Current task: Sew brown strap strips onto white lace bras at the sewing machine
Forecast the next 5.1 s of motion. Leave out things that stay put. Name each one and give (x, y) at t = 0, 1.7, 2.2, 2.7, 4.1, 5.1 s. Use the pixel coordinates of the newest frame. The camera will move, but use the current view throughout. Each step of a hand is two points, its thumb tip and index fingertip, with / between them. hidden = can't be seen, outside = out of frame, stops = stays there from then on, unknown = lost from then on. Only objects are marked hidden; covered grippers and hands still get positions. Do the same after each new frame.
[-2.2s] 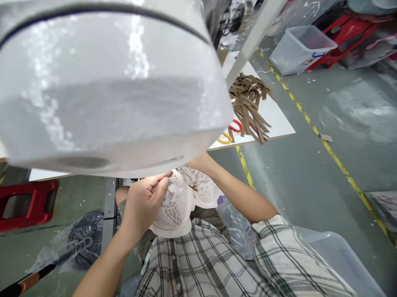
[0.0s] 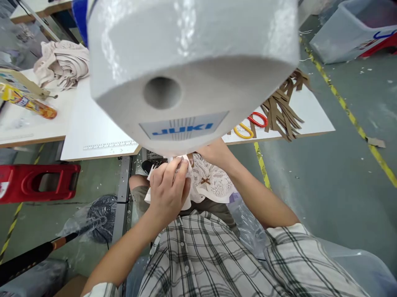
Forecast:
white lace bra: (185, 180) (193, 180) (189, 183) (189, 182) (212, 210) (209, 216)
left hand: (187, 179)/(188, 162) (196, 176)/(190, 156) (176, 168)/(168, 155) (169, 160)/(172, 167) (198, 181)/(200, 190) (196, 183)/(201, 183)

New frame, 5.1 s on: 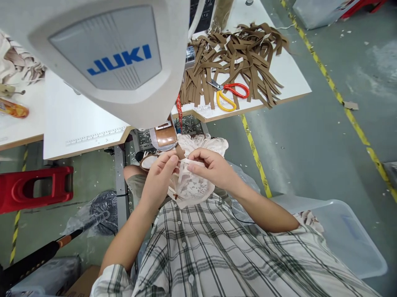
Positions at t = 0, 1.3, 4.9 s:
white lace bra: (192, 183) (221, 213) hidden
left hand: (176, 155)/(183, 156) (199, 230)/(193, 187) (12, 137)/(26, 140)
right hand: (186, 166)/(188, 165) (234, 170)/(215, 151) (84, 166)/(95, 174)

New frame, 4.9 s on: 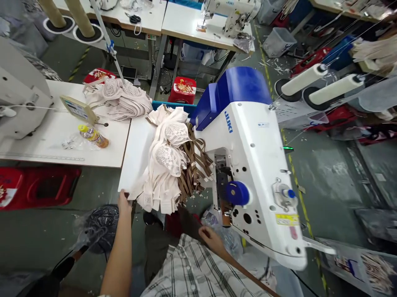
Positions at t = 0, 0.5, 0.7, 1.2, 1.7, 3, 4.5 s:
left hand: (131, 181)/(130, 180) (128, 192)/(135, 185) (137, 200)/(135, 196) (131, 214)/(129, 210) (138, 214)/(140, 212) (218, 251)/(218, 245) (241, 230)/(236, 220)
right hand: (197, 229)/(197, 233) (198, 223)/(198, 224) (199, 231)/(197, 224) (170, 201)/(171, 188) (171, 198)/(172, 186) (222, 248)/(215, 246) (220, 207)/(218, 211)

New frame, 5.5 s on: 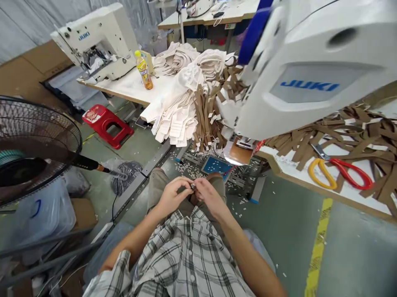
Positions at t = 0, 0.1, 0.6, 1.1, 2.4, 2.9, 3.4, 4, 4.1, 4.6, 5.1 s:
small metal bobbin case: (192, 186) (181, 179) (161, 179) (136, 162) (136, 166) (154, 176) (177, 197) (176, 200) (176, 201) (170, 196) (173, 195)
bobbin with white thread: hidden hidden hidden hidden (138, 117) (162, 177) (171, 186) (183, 198) (183, 199) stops
left hand: (189, 187)/(189, 189) (179, 185)/(180, 187) (161, 182)/(162, 175) (134, 164)/(136, 162) (135, 165)/(137, 166) (155, 177)/(157, 174) (180, 198)/(183, 192) (184, 200)/(188, 195) (184, 201)/(188, 195) (181, 200)/(185, 192) (184, 196)/(185, 196)
right hand: (197, 180)/(194, 184) (182, 180)/(184, 183) (164, 177)/(162, 177) (161, 173)/(163, 172) (137, 113)/(139, 118) (171, 163)/(160, 166) (189, 179)/(176, 182) (184, 198)/(181, 195) (185, 198)/(181, 197) (185, 203)/(187, 195) (185, 206)/(188, 195)

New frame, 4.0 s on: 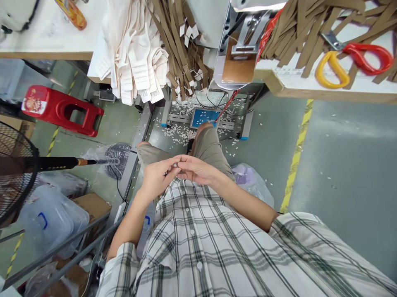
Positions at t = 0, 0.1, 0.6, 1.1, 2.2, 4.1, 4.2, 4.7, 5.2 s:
small metal bobbin case: (169, 171) (169, 171) (159, 170) (163, 167) (175, 156) hidden hidden hidden hidden
bobbin with white thread: (176, 166) (176, 166) (177, 168) (178, 169) (176, 156) hidden hidden hidden hidden
thread snips on red cord: hidden hidden hidden hidden hidden (291, 145) (271, 137) (228, 145) (226, 144)
left hand: (178, 167)/(181, 160) (178, 169)/(181, 160) (174, 169)/(176, 158) (175, 163)/(177, 163) (177, 161)/(173, 151) (217, 129)/(218, 114) (227, 133)/(228, 112) (225, 151)/(234, 122) (217, 149)/(216, 114)
right hand: (177, 165)/(173, 163) (178, 166)/(173, 165) (179, 171)/(179, 161) (180, 174)/(180, 160) (177, 158)/(177, 153) (296, 127)/(286, 129) (277, 128)/(262, 134) (231, 134)/(222, 149) (220, 142)/(208, 147)

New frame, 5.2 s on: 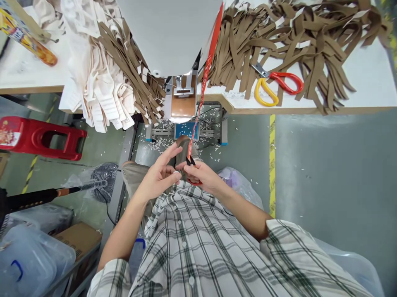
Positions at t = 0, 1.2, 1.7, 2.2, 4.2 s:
thread snips on red cord: (192, 167) (196, 161) (195, 160) (200, 156) hidden
left hand: (181, 175)/(175, 144) (177, 166)/(176, 162) (177, 167)/(177, 164) (181, 165)/(177, 160) unknown
right hand: (184, 167)/(178, 170) (181, 161)/(184, 167) (181, 161)/(183, 166) (189, 154)/(185, 155) unknown

